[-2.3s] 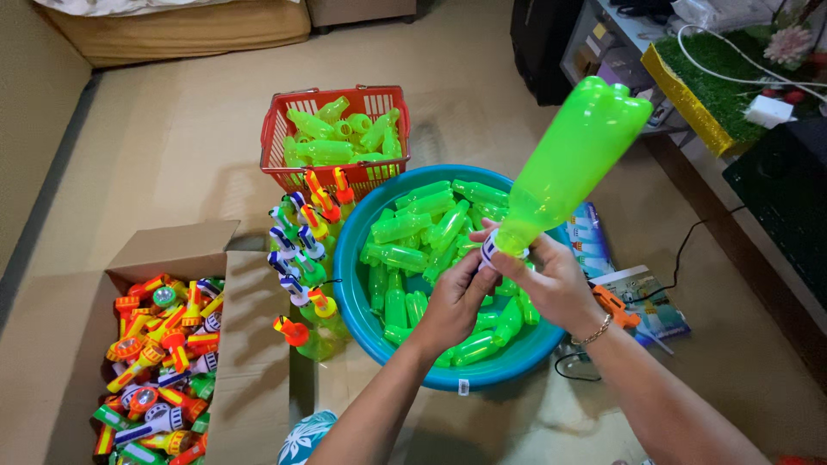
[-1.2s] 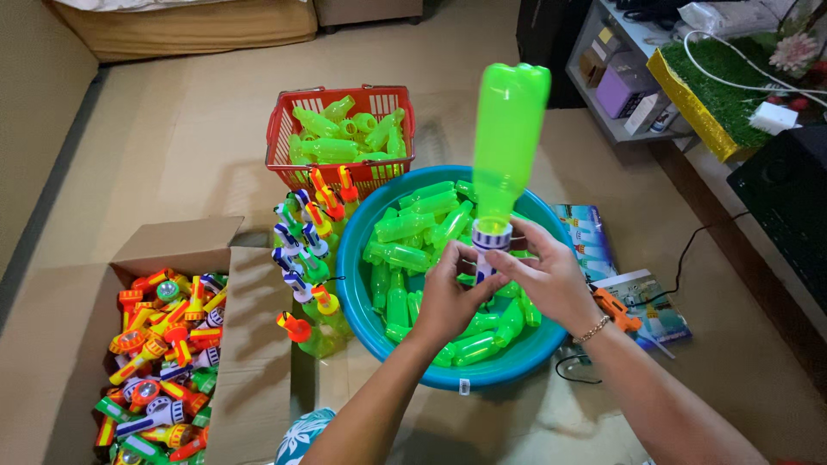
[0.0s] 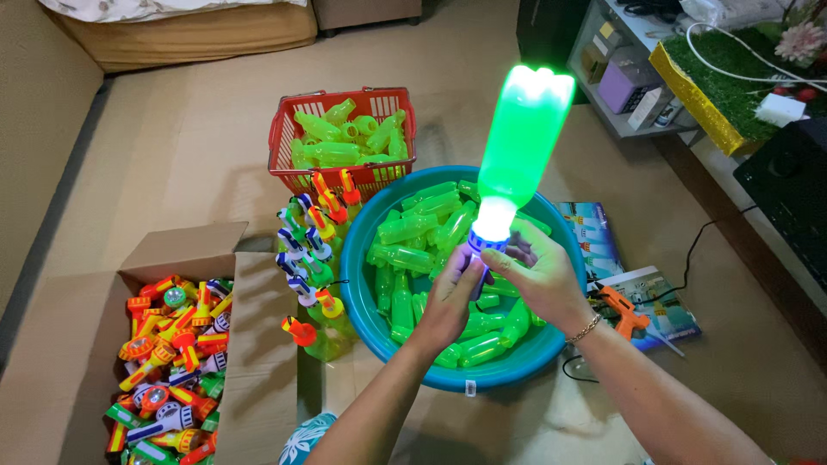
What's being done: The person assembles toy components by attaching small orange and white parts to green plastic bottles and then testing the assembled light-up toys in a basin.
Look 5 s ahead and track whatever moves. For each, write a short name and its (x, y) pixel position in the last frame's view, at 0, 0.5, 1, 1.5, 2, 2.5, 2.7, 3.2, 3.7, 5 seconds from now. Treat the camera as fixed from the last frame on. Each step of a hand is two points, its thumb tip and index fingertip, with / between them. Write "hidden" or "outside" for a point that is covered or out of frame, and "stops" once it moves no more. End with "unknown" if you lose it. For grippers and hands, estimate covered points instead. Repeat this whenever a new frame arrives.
green bottle toy with white flashlight handle: (509, 181) (523, 180) (503, 183) (508, 183) (507, 183) (517, 183) (515, 180) (518, 184) (513, 185) (430, 234)
left hand: (477, 264)/(491, 250) (485, 270)/(495, 251) (468, 259)/(505, 263) (468, 257)/(508, 265) (470, 258)/(500, 275) (477, 263)/(505, 268) (476, 264)/(501, 270) (477, 266)/(494, 262) (482, 271)/(500, 263) (399, 255)/(369, 199)
right hand: (493, 259)/(491, 231) (490, 255)/(499, 225) (511, 241)/(493, 218) (507, 242)/(493, 227) (505, 244)/(496, 227) (514, 234)/(491, 220) (514, 235)/(487, 223) (516, 238)/(489, 219) (503, 242)/(484, 227) (461, 275)/(474, 233)

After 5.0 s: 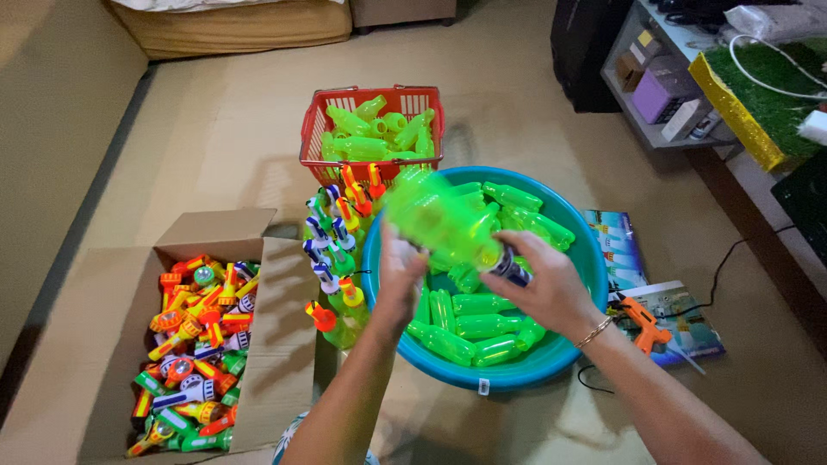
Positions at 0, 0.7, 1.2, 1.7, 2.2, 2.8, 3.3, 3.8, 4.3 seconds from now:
green bottle toy with white flashlight handle: (459, 230) (423, 241) (418, 220) (423, 218) (361, 325) (351, 329) (347, 327) stops
left hand: (427, 248)/(400, 191) (348, 208)/(346, 195) (317, 214)/(326, 201) (275, 220)/(288, 215) (265, 234)/(267, 231) (279, 243)/(269, 238) (284, 242)/(272, 235) stops
right hand: (486, 273)/(503, 232) (480, 282)/(490, 235) (502, 236)/(510, 216) (499, 227)/(499, 204) (374, 316)/(370, 292) (345, 319)/(346, 305) (341, 329)/(341, 299) (344, 327)/(343, 293) (341, 310)/(347, 277)

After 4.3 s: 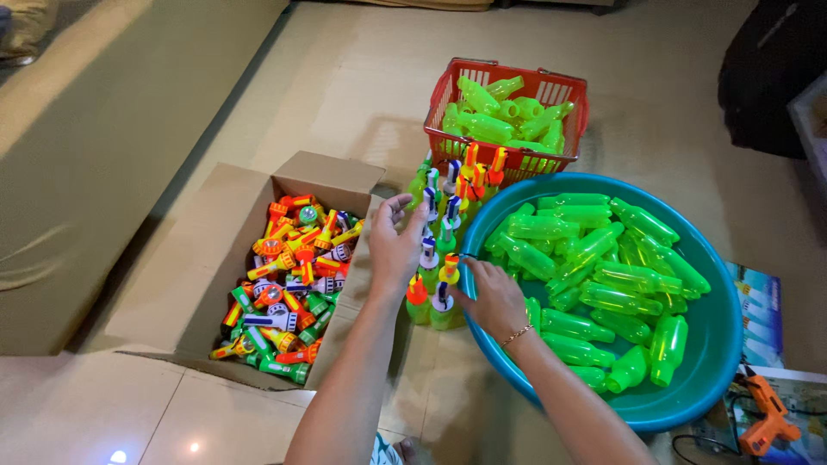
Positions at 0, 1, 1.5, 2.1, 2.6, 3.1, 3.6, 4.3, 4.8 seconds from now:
green bottle toy with green flashlight handle: (447, 240) (447, 240) (447, 240) (447, 240) (447, 240) (443, 247) (475, 203) (562, 248) (595, 276)
left hand: (425, 207)/(410, 197) (350, 193)/(339, 184) (361, 202)/(347, 194) (372, 206)/(356, 194) (394, 199)/(379, 187) (424, 241)/(400, 229) (419, 240)/(398, 223) (465, 241)/(444, 225) (474, 235)/(453, 218)
right hand: (450, 291)/(464, 260) (298, 356)/(295, 331) (296, 363)/(296, 343) (306, 294)/(304, 277) (477, 218)/(482, 202) (440, 240)/(442, 222) (494, 181)/(505, 159) (581, 294)/(582, 291) (631, 321)/(625, 324)

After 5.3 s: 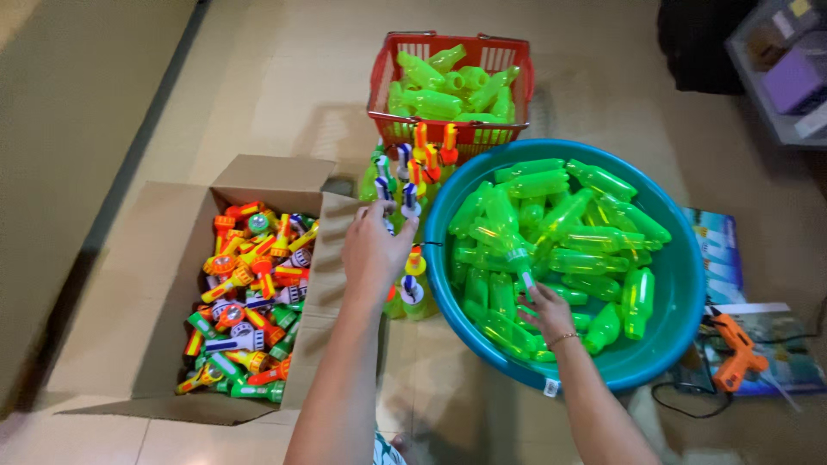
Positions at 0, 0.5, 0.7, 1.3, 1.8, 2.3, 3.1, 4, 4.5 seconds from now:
green bottle toy with green flashlight handle: (512, 245) (472, 248) (477, 241) (469, 244) stops
green bottle toy with white flashlight handle: (389, 257) (389, 257) (389, 257) (389, 257) (390, 260) (523, 188) (495, 249) stops
green bottle toy with orange flashlight handle: (393, 300) (393, 300) (393, 300) (393, 300) (393, 300) (393, 300) (385, 249) (561, 259) (566, 276)
left hand: (414, 220)/(392, 207) (379, 230)/(354, 221) (375, 234)/(351, 224) (363, 248)/(342, 230) (361, 246)/(338, 231) (378, 266)/(355, 245) (372, 256)/(355, 251) (409, 216)/(384, 197) (397, 217)/(374, 171)
right hand: (534, 287)/(531, 282) (477, 299)/(481, 284) (480, 295)/(478, 285) (486, 253)/(496, 244) (389, 254)/(386, 243) (567, 246)/(576, 234) (504, 291)/(521, 292) (538, 288)/(564, 273) (500, 224)/(530, 195)

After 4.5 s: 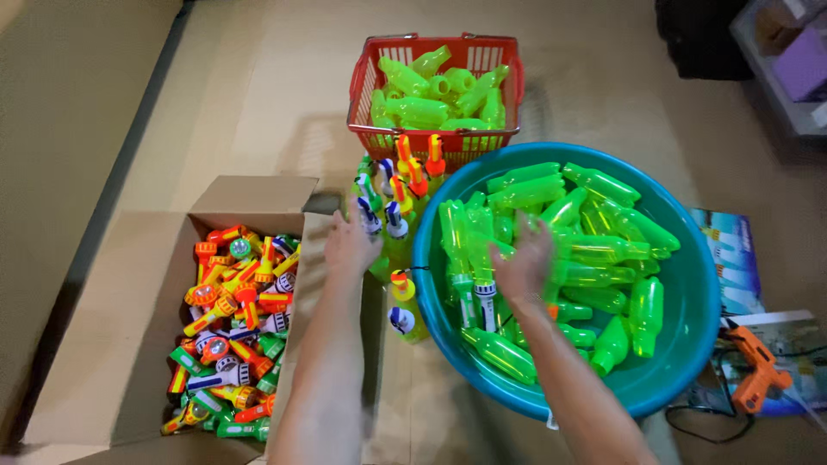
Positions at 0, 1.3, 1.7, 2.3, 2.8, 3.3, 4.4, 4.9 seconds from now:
green bottle toy with white flashlight handle: hidden (457, 221) (565, 237) (554, 290) (511, 269) stops
green bottle toy with white flashlight handle: (371, 225) (458, 126) (517, 220) (522, 251) (540, 280) stops
green bottle toy with white flashlight handle: (398, 229) (590, 213) (619, 269) (586, 273) (590, 265) (584, 289) stops
green bottle toy with yellow flashlight handle: (406, 205) (406, 205) (406, 205) (406, 205) (406, 205) (406, 205) (380, 205) (374, 220)
left hand: (379, 242)/(351, 194) (415, 160)/(406, 136) (505, 252)/(491, 261) (533, 311)/(518, 304) (477, 329)/(474, 317) (474, 326)/(476, 313) (486, 321)/(480, 311) (484, 324)/(480, 317)
right hand: (491, 247)/(522, 214) (639, 274)/(644, 266) (626, 327)/(623, 324) (570, 319)/(585, 308) (546, 284)/(568, 263) (446, 215)/(463, 177) (364, 181)/(398, 167) (397, 202)/(414, 193)

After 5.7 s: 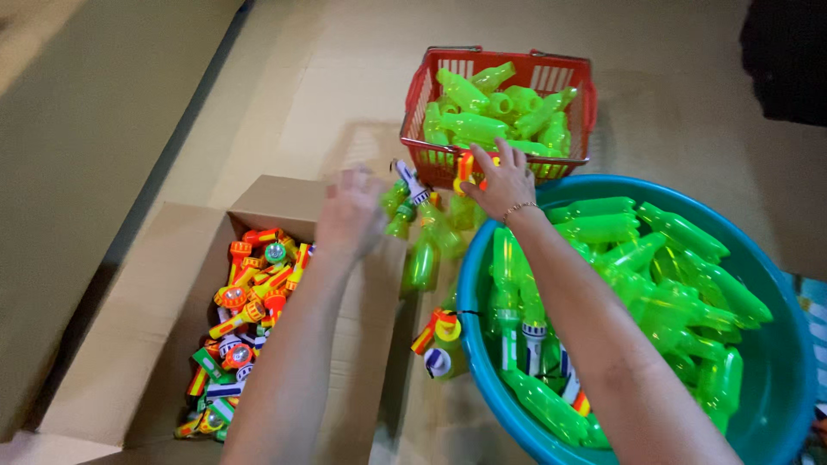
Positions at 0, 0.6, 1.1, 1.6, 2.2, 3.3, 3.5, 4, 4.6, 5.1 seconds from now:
green bottle toy with yellow flashlight handle: (424, 248) (424, 248) (427, 243) (425, 229) (583, 237) (633, 372) stops
pair of green bottle toys with orange and yellow handles: (470, 185) (465, 191) (465, 195) (474, 191) (701, 284) (695, 382) stops
green bottle toy with orange flashlight handle: (438, 320) (438, 320) (438, 320) (438, 320) hidden hidden hidden hidden (426, 335) (439, 288)
left hand: (381, 217)/(384, 194) (406, 272)/(406, 250) (424, 288)/(429, 256) (420, 226)/(413, 218) (550, 280)/(536, 249) (611, 327)/(616, 302) (560, 275)/(572, 258) (387, 263)/(386, 253) (425, 333)/(424, 331) (423, 317)/(417, 315)
right hand: (463, 192)/(473, 147) (457, 186)/(469, 155) (456, 188)/(456, 167) (491, 194)/(499, 177) (742, 347)/(737, 339) (670, 353)/(700, 348) (554, 368)/(584, 348) (572, 373)/(590, 357) (498, 403)/(517, 377) (496, 403)/(517, 377)

